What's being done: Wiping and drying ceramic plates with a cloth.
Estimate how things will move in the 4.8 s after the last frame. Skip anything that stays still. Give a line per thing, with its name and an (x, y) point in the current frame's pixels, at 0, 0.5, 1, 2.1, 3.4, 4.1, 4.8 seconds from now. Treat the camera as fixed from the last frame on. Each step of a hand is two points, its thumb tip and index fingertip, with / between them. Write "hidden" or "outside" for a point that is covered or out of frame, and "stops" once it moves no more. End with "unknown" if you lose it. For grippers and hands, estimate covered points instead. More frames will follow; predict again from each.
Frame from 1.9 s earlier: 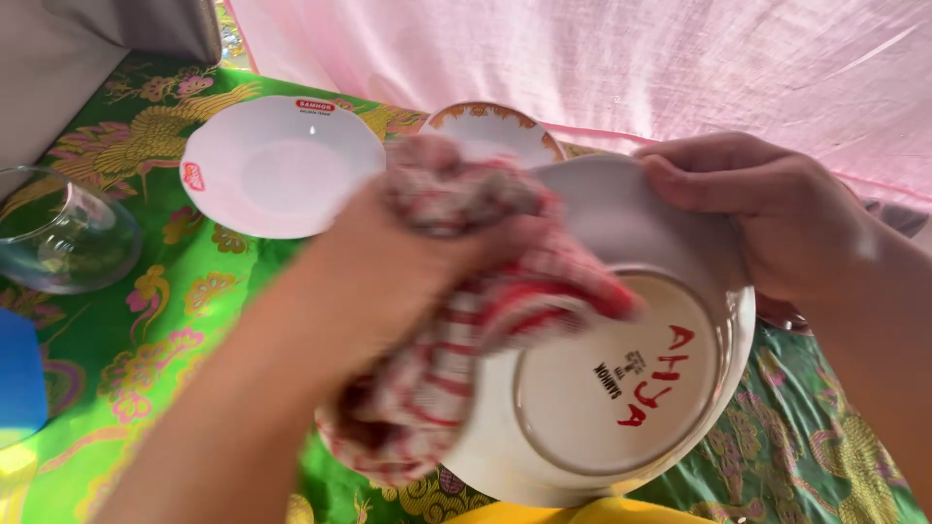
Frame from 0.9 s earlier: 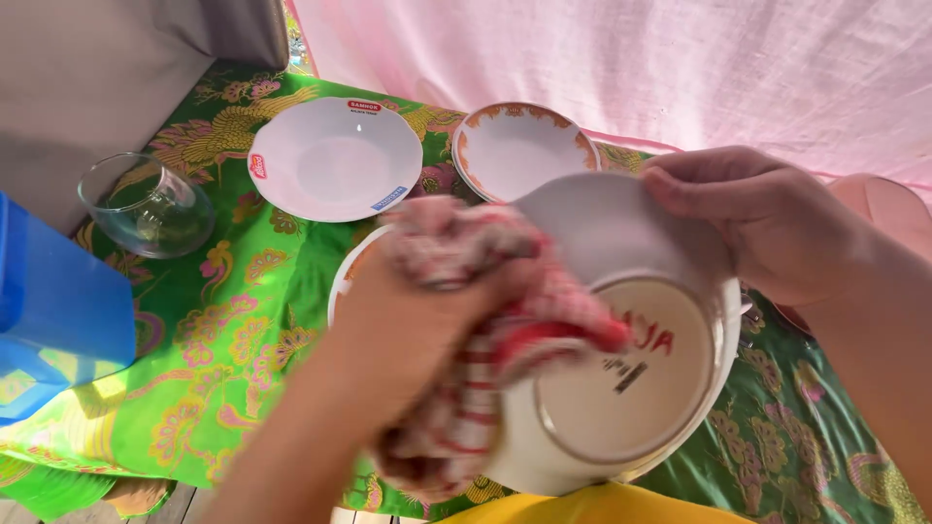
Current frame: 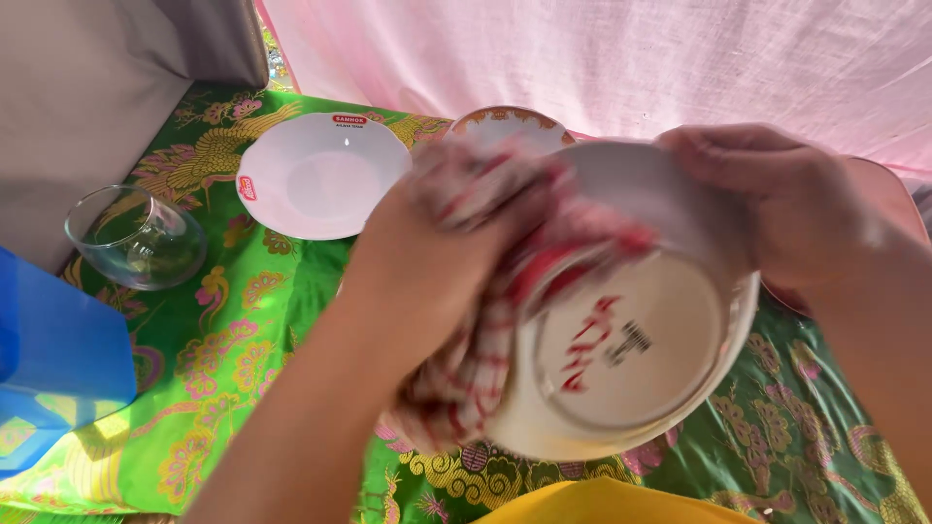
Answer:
white scalloped plate with red logos: (600, 303) (557, 268) (570, 299) (596, 285) (586, 267) (562, 308) (537, 230)
red and white checkered cloth: (502, 269) (437, 264) (555, 229) (498, 275) (487, 285) (527, 250) (417, 240)
left hand: (548, 205)/(546, 193) (440, 152)/(462, 146) (578, 171)/(556, 155) (544, 228)/(531, 205) (519, 237)/(498, 219) (575, 205)/(554, 176) (433, 158)/(442, 144)
right hand: (696, 150)/(645, 157) (700, 142)/(651, 168) (667, 163)/(623, 162) (676, 153)/(635, 167) (687, 147)/(651, 165) (645, 193)/(617, 204) (684, 173)/(625, 164)

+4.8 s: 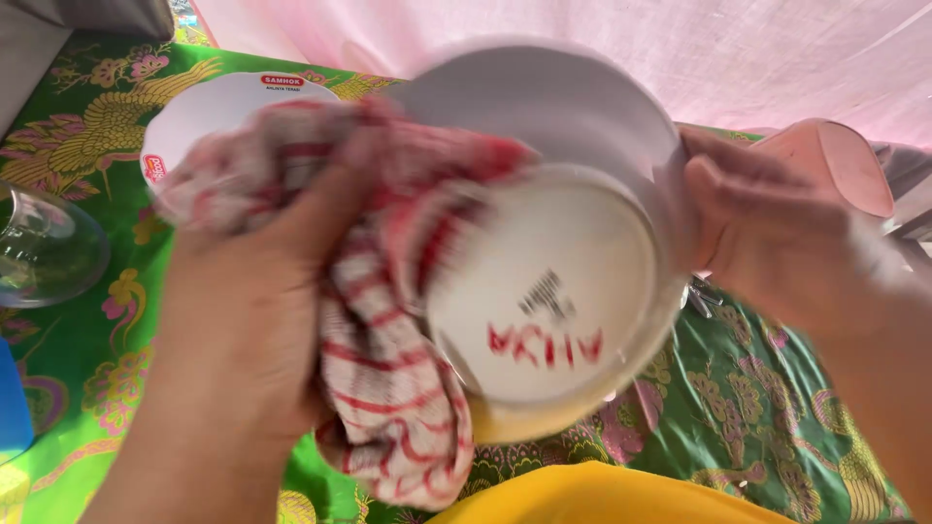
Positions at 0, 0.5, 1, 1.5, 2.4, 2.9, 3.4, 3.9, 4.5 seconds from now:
white scalloped plate with red logos: (524, 245) (581, 261) (530, 246) (628, 292) (545, 263) (492, 269) (494, 322) (491, 309) (537, 247)
red and white checkered cloth: (371, 269) (432, 278) (406, 267) (488, 278) (485, 107) (478, 352) (311, 450) (428, 265) (481, 268)
left hand: (385, 159)/(396, 137) (489, 222)/(461, 196) (414, 165)/(433, 151) (540, 198)/(548, 174) (505, 96)/(473, 103) (398, 141)/(400, 110) (345, 224)/(325, 257) (572, 273)/(546, 185) (552, 358)/(573, 247)
right hand: (703, 168)/(624, 153) (670, 159)/(636, 146) (684, 159)/(631, 138) (731, 124)/(683, 128) (683, 145)/(612, 114) (588, 286)/(548, 235) (658, 244)/(617, 217) (674, 216)/(578, 222) (697, 192)/(595, 195)

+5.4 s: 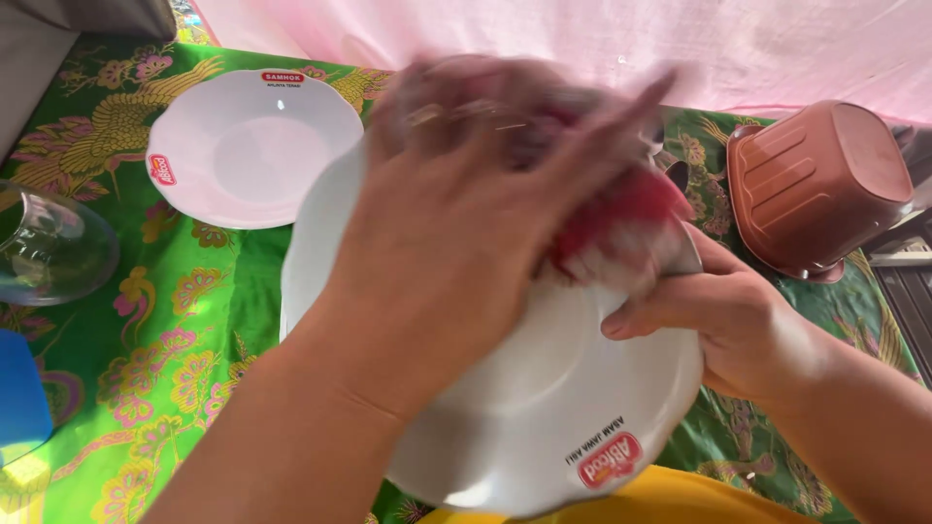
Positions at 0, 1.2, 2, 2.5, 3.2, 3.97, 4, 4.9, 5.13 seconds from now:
white scalloped plate with red logos: (495, 313) (589, 204) (492, 303) (529, 306) (537, 276) (556, 280) (551, 257) (489, 305) (439, 308)
red and white checkered cloth: (582, 189) (503, 203) (694, 246) (570, 193) (451, 162) (533, 134) (469, 117) (452, 208) (642, 256)
left hand: (556, 209)/(633, 75) (456, 273)/(440, 212) (599, 201)/(661, 84) (455, 172)/(490, 100) (412, 220)/(389, 128) (434, 146)/(427, 103) (412, 149)/(408, 108) (404, 198)/(405, 42) (552, 291)/(668, 154)
right hand: (640, 320)/(588, 251) (706, 294)/(653, 193) (642, 383)/(594, 303) (672, 310)/(615, 231) (660, 331)/(600, 238) (735, 254)/(649, 141) (779, 269)/(714, 191) (603, 346)/(549, 300) (611, 337)/(579, 286)

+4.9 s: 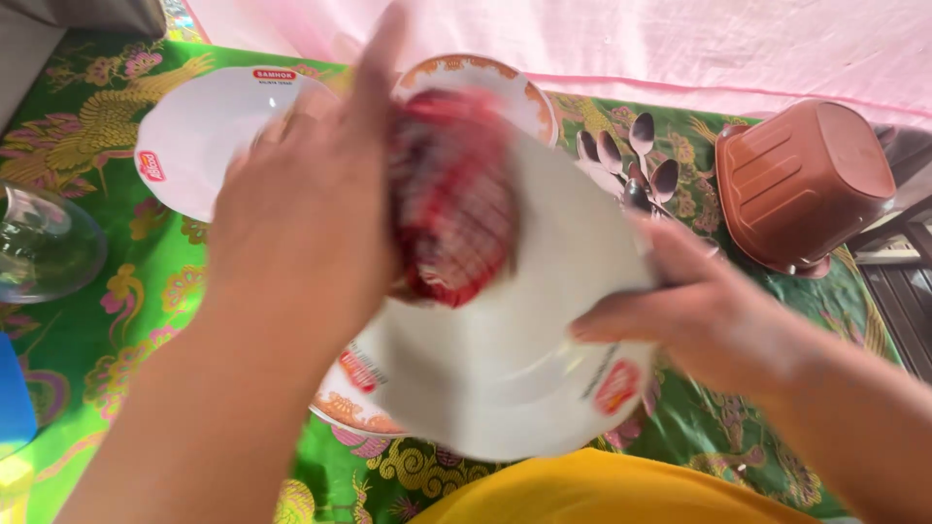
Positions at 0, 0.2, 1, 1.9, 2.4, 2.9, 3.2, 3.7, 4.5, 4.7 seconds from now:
white scalloped plate with red logos: (488, 291) (438, 297) (492, 290) (543, 208) (537, 301) (577, 291) (557, 215) (556, 315) (553, 197) (541, 245)
red and white checkered cloth: (451, 196) (637, 239) (431, 177) (371, 45) (541, 185) (576, 141) (427, 45) (553, 217) (328, 32) (418, 131)
left hand: (404, 187)/(406, 32) (549, 276)/(661, 138) (436, 272)/(417, 152) (362, 127)/outside (470, 212)/(509, 115) (522, 188)/(543, 43) (414, 106)/(382, 60) (499, 168)/(537, 30) (365, 109)/(373, 79) (392, 150)/(396, 114)
right hand: (599, 331)/(547, 287) (607, 323)/(575, 274) (619, 324)/(580, 267) (746, 299)/(690, 263) (682, 341)/(604, 255) (744, 271)/(704, 222) (696, 338)/(641, 273) (700, 343)/(625, 272) (874, 212)/(769, 243) (656, 355)/(630, 337)

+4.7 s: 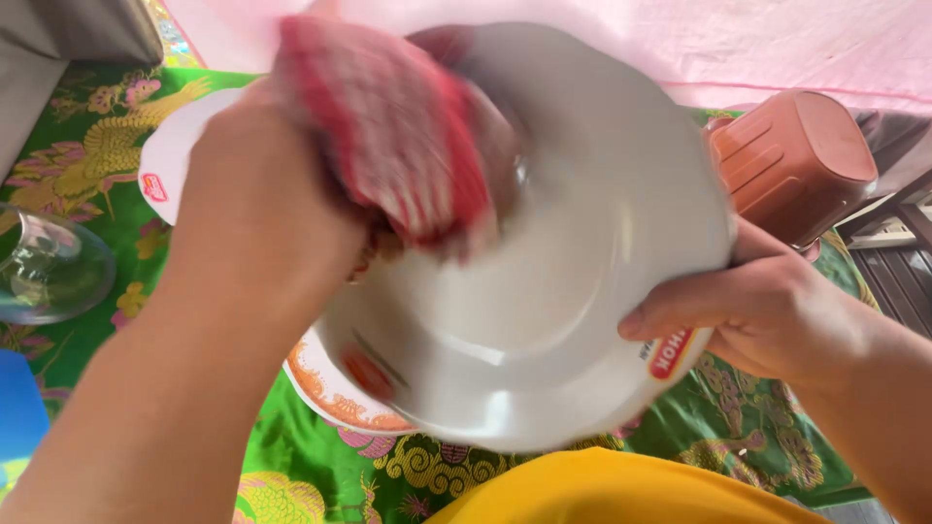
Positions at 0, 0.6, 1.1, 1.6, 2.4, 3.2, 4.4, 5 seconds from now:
white scalloped plate with red logos: (524, 240) (508, 294) (557, 205) (544, 242) (560, 242) (531, 301) (547, 275) (583, 241)
red and white checkered cloth: (400, 138) (472, 173) (350, 148) (418, 169) (540, 236) (491, 128) (446, 146) (387, 230)
left hand: (377, 158)/(379, 123) (401, 101)/(440, 117) (361, 226)/(334, 152) (385, 233)/(361, 126) (497, 361)/(551, 298) (513, 165)/(478, 46) (442, 189)/(456, 117) (418, 268)/(380, 203)
right hand: (642, 340)/(616, 324) (627, 304)/(552, 225) (684, 293)/(646, 233) (681, 283)/(621, 219) (696, 223)/(645, 209) (672, 250)/(572, 201) (708, 253)/(644, 217) (704, 282)/(683, 254)

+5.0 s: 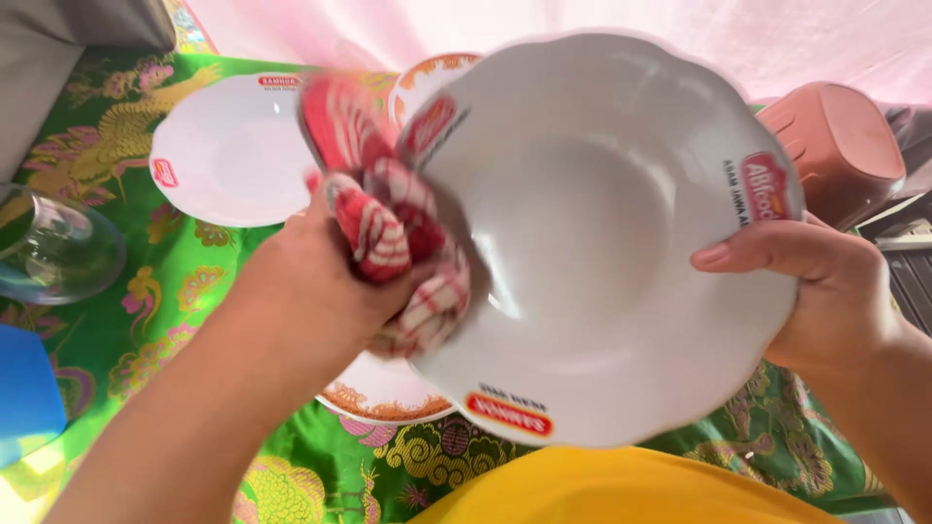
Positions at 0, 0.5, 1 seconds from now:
white scalloped plate with red logos: (590, 240) (532, 294) (598, 213)
red and white checkered cloth: (390, 226) (579, 103) (404, 377)
left hand: (420, 264)/(385, 198) (556, 168)/(518, 144) (382, 311)/(363, 361)
right hand: (714, 286)/(693, 255) (658, 266)/(610, 225) (730, 227)/(681, 199)

